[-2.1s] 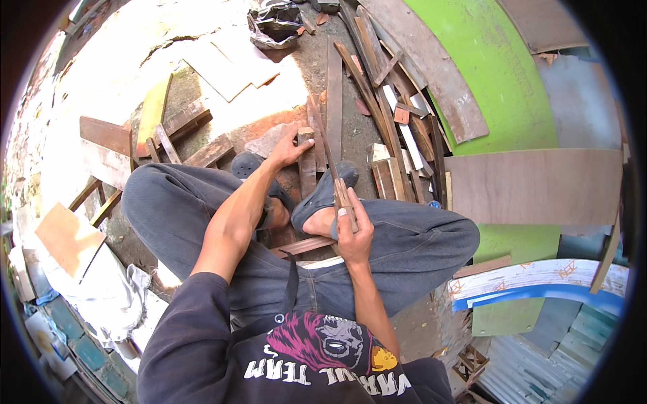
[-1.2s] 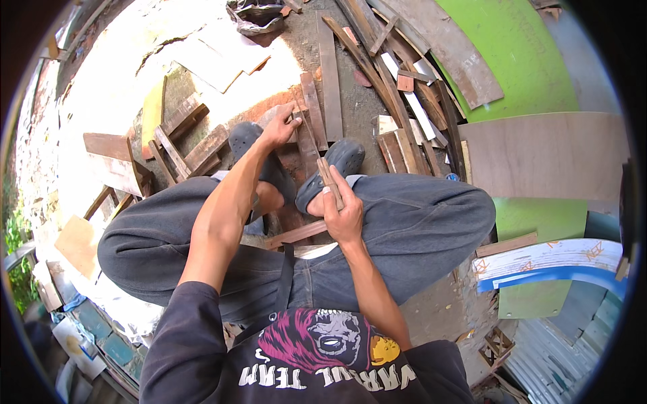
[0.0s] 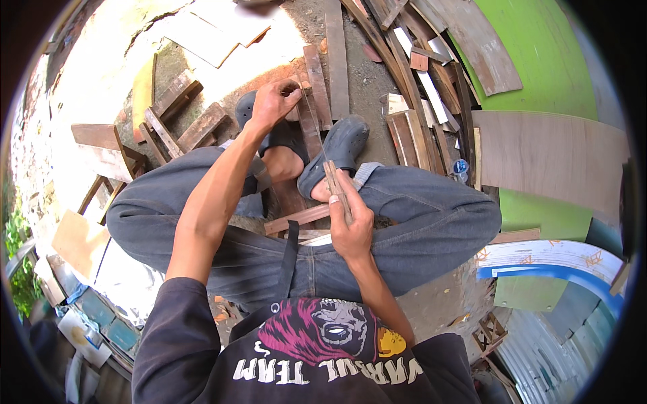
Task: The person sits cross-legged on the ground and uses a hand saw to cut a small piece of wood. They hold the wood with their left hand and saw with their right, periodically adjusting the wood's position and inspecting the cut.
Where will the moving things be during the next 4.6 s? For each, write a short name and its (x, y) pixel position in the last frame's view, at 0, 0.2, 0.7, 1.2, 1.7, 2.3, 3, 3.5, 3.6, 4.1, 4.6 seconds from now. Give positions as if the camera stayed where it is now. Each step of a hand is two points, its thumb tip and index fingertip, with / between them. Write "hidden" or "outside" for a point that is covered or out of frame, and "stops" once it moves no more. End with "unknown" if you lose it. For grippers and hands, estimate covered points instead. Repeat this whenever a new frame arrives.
hand saw with wooden handle: (325, 157) (325, 159) (320, 149) (320, 134) (318, 134) (317, 113) (316, 133) (313, 100) (318, 136) (316, 137) (310, 96)
right hand: (337, 199)/(341, 170) (337, 202)/(342, 175) (329, 184)/(333, 159) (322, 164)/(325, 141) (324, 172)/(327, 148) (326, 148)/(329, 127) (326, 170)/(330, 148) (322, 133)/(327, 115) (335, 178)/(338, 156) (328, 188)/(331, 165) (318, 131)/(325, 112)

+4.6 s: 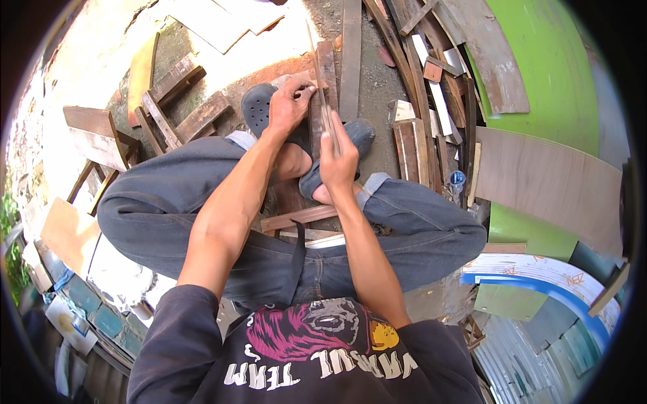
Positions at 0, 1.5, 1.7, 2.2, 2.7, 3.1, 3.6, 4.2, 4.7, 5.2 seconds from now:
hand saw with wooden handle: (322, 99) (325, 125) (326, 139) (330, 157) (327, 101) (321, 92) (322, 97) (324, 135) (327, 159) (326, 117)
right hand: (328, 137)/(335, 117) (328, 162)/(336, 140) (331, 175)/(338, 155) (335, 206)/(344, 183) (331, 133)/(338, 115) (325, 123)/(332, 106) (326, 115)/(331, 104) (331, 156)/(338, 141) (333, 182)/(337, 167) (327, 142)/(336, 129)

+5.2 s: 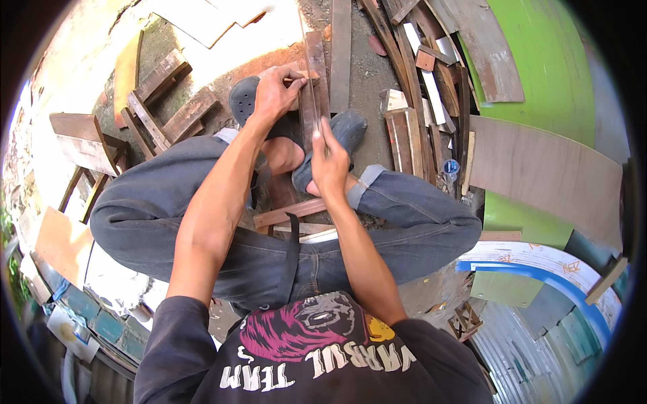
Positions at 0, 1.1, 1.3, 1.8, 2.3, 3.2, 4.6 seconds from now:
hand saw with wooden handle: (315, 109) (316, 134) (312, 77) (315, 109) (320, 150) (315, 105) (317, 106)
right hand: (317, 135)/(326, 120) (326, 170)/(329, 158) (316, 95)/(323, 89) (321, 132)/(326, 119) (327, 180)/(332, 164) (318, 127)/(330, 113) (325, 132)/(328, 126)

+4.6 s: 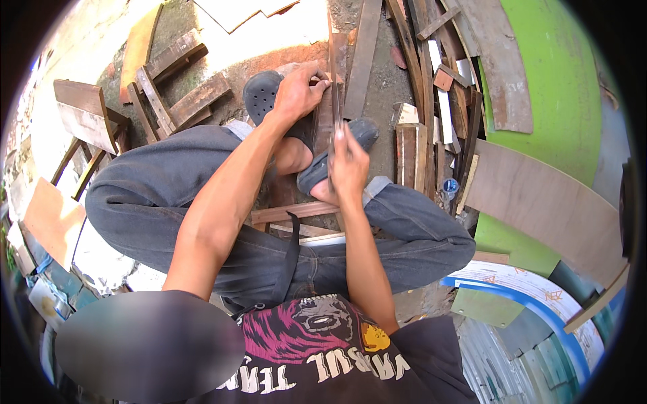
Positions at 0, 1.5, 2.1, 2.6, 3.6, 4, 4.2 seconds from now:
hand saw with wooden handle: (336, 111) (330, 94) (323, 93) (324, 98) (323, 128) (322, 131) (326, 107)
small piece of wood: (329, 78) (319, 73) (313, 71) (316, 72) (318, 73) (310, 71) (316, 71)
left hand: (327, 85)/(322, 81) (322, 81)/(316, 71) (314, 79)/(309, 73) (316, 79)/(310, 77) (313, 80)/(308, 78) (306, 78)/(302, 76) (313, 76)/(308, 75)
right hand: (340, 139)/(343, 132) (331, 111)/(335, 102) (328, 109)/(332, 101) (323, 130)/(332, 109) (323, 157)/(330, 141) (320, 161)/(330, 140) (326, 130)/(333, 115)

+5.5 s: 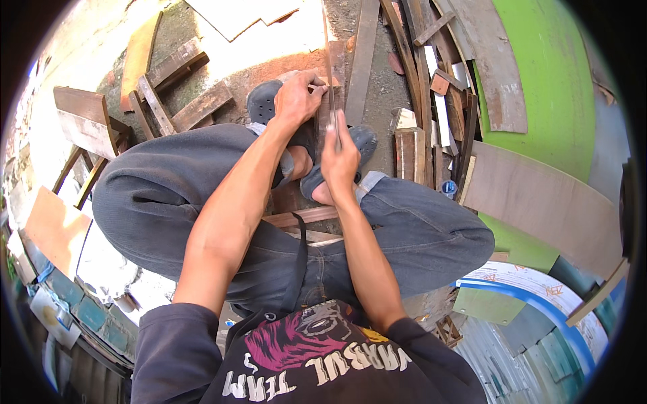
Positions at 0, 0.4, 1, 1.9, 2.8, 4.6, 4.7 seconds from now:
hand saw with wooden handle: (333, 103) (328, 121) (331, 115) (333, 145) (329, 87) (339, 140) (339, 121)
right hand: (332, 130)/(341, 114) (332, 151)/(339, 135) (334, 142)/(340, 126) (336, 182)/(342, 165) (330, 114)/(338, 98) (341, 174)/(352, 151) (339, 150)/(351, 128)

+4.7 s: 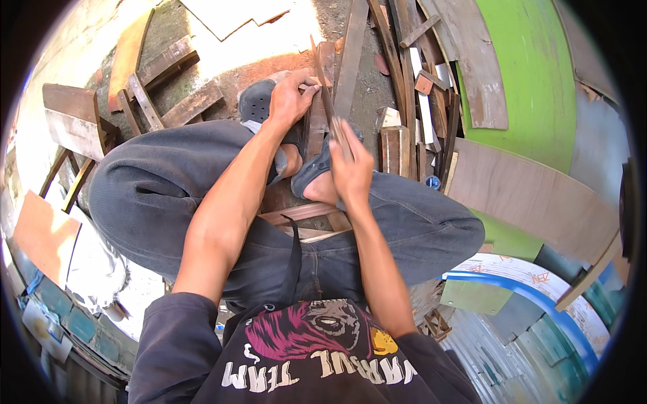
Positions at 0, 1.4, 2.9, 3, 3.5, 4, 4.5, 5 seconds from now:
hand saw with wooden handle: (332, 116) (329, 91) (336, 158) (329, 117) (335, 88) (336, 90) (335, 106) (343, 140)
right hand: (333, 144)/(343, 123) (335, 133)/(340, 106) (347, 197)/(351, 164) (344, 152)/(348, 123) (342, 134)/(346, 113) (347, 127)/(349, 106) (351, 142)/(353, 115) (355, 177)/(355, 147)

